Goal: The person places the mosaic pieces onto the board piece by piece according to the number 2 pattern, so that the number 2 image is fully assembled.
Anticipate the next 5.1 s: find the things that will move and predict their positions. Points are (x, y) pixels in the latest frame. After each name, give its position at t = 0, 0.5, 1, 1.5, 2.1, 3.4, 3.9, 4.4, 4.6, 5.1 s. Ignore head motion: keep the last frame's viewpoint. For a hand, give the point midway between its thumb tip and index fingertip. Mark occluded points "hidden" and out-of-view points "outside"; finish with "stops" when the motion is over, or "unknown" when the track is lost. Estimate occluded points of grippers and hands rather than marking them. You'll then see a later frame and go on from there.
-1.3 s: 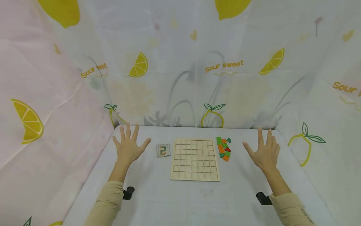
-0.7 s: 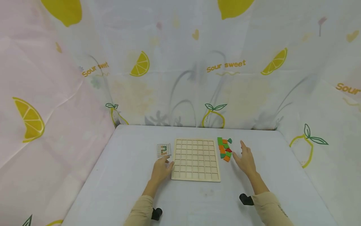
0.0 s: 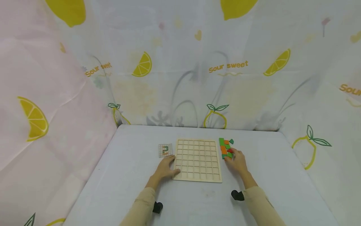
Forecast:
dark green quarter-circle tile: (232, 141) (232, 141) (232, 141) (232, 141) (232, 142) (237, 145) (207, 142) (204, 144) (203, 146) (202, 146)
right hand: (226, 153) (225, 151) (223, 149) (226, 145) (230, 144) (232, 145) (202, 142) (198, 145) (197, 146) (201, 144)

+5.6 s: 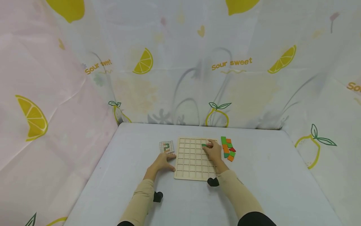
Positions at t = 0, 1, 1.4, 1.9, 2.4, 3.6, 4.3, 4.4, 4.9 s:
light green square tile: (224, 143) (224, 143) (224, 143) (224, 143) (224, 143) (224, 143) (224, 142) (223, 142) (217, 140)
right hand: (203, 144) (200, 146) (200, 146) (199, 146) (205, 145) (226, 147) (221, 144) (221, 145) (213, 140)

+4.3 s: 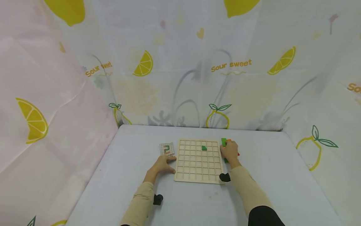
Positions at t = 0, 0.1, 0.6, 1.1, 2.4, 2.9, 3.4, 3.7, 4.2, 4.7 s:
light green square tile: (224, 144) (223, 144) (217, 142) (199, 148) stops
right hand: (222, 146) (222, 147) (214, 141) (194, 149) (195, 148) (196, 149) (200, 153) (203, 154) (201, 153) (214, 144)

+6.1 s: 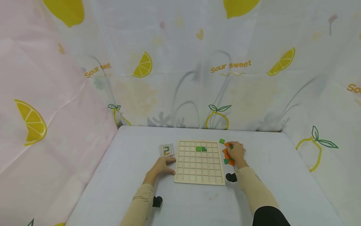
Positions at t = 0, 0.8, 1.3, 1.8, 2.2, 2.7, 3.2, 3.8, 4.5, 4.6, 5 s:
right hand: (226, 146) (231, 150) (230, 151) (230, 151) (231, 151) (231, 151) (231, 151) (231, 151) (228, 149) (227, 148) (224, 146)

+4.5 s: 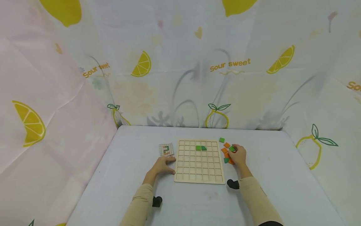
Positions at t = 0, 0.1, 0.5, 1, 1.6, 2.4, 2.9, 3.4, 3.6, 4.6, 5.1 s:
orange square tile: (227, 145) (227, 145) (225, 143) (224, 144) (193, 149) stops
right hand: (228, 148) (227, 147) (224, 145) (219, 144) (189, 149) (187, 149) (197, 146) (230, 149) (234, 152) (228, 151) (223, 149)

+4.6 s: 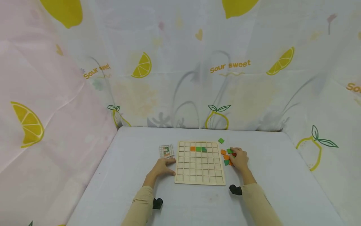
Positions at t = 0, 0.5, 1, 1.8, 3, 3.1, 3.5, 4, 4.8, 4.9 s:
light green square tile: (230, 151) (226, 150) (222, 150) hidden (205, 155) stops
right hand: (228, 152) (223, 150) (216, 149) (200, 154) (230, 159) (232, 161) (230, 164) (230, 163) (231, 157) (232, 157)

